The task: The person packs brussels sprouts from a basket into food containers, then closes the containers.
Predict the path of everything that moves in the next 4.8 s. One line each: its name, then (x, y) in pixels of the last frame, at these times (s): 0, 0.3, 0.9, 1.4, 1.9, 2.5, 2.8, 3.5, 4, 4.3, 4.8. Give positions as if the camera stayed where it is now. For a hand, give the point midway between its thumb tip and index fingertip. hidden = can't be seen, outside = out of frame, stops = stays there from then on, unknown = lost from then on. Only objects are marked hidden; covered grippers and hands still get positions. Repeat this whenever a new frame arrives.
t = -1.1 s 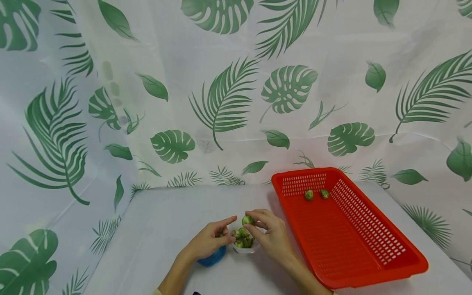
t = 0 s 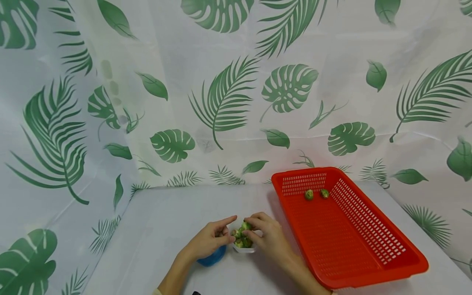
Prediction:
right hand: (252, 227) (253, 228) (253, 230) (255, 231) (255, 230) (252, 226) (249, 226) (260, 217) (273, 210) (280, 204) (287, 197)

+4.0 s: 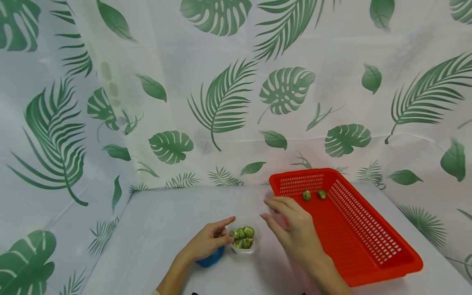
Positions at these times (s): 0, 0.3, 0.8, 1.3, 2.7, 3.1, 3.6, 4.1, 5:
right hand: (271, 210) (278, 204) (284, 197) (289, 184) (299, 173) (302, 171) (303, 172) (305, 179) (310, 187)

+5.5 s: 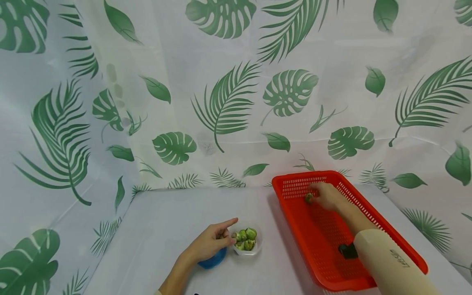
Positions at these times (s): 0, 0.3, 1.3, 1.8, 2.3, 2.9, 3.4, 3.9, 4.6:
green brussels sprout: (309, 197) (309, 197) (310, 199) (309, 200) (309, 200) (309, 200) (308, 194) (303, 188) (297, 185)
right hand: (314, 194) (314, 196) (314, 201) (314, 202) (313, 202) (312, 202) (310, 195) (306, 188) (302, 185)

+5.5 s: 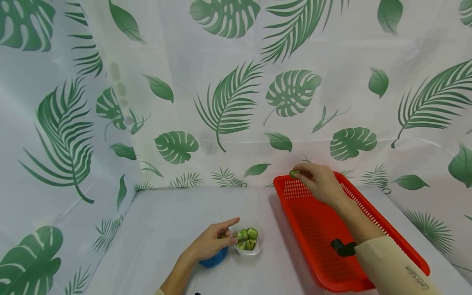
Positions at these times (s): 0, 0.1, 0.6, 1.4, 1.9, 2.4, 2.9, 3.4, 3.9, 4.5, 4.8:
green brussels sprout: (294, 174) (293, 174) (286, 175) (276, 178) (271, 181) (265, 187) (262, 193) (253, 200) (250, 207) (248, 212) (248, 215)
right hand: (300, 174) (298, 174) (292, 175) (281, 178) (278, 181) (272, 187) (268, 194) (259, 201) (256, 208) (254, 214) (254, 215)

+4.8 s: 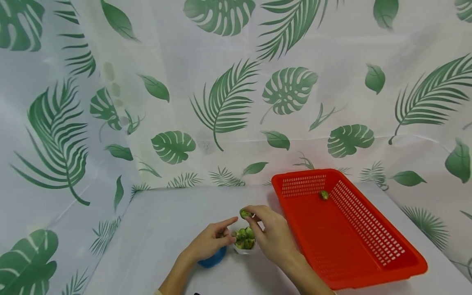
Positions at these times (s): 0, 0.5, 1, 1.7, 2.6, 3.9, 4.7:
green brussels sprout: (246, 214) (245, 214) (245, 217) (248, 221) (252, 228) (253, 236) (254, 238)
right hand: (252, 214) (252, 215) (254, 215) (256, 218) (259, 223) (260, 231) (258, 230)

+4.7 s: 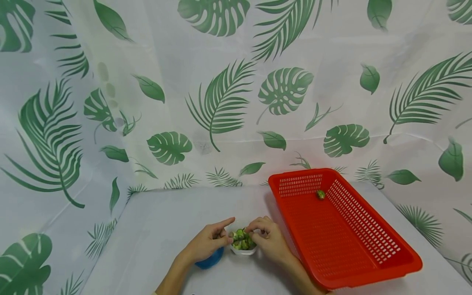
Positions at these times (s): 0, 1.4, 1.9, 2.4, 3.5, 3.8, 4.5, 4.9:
right hand: (255, 231) (247, 222) (252, 217) (268, 206) (291, 187) (293, 182) (298, 172) (299, 171)

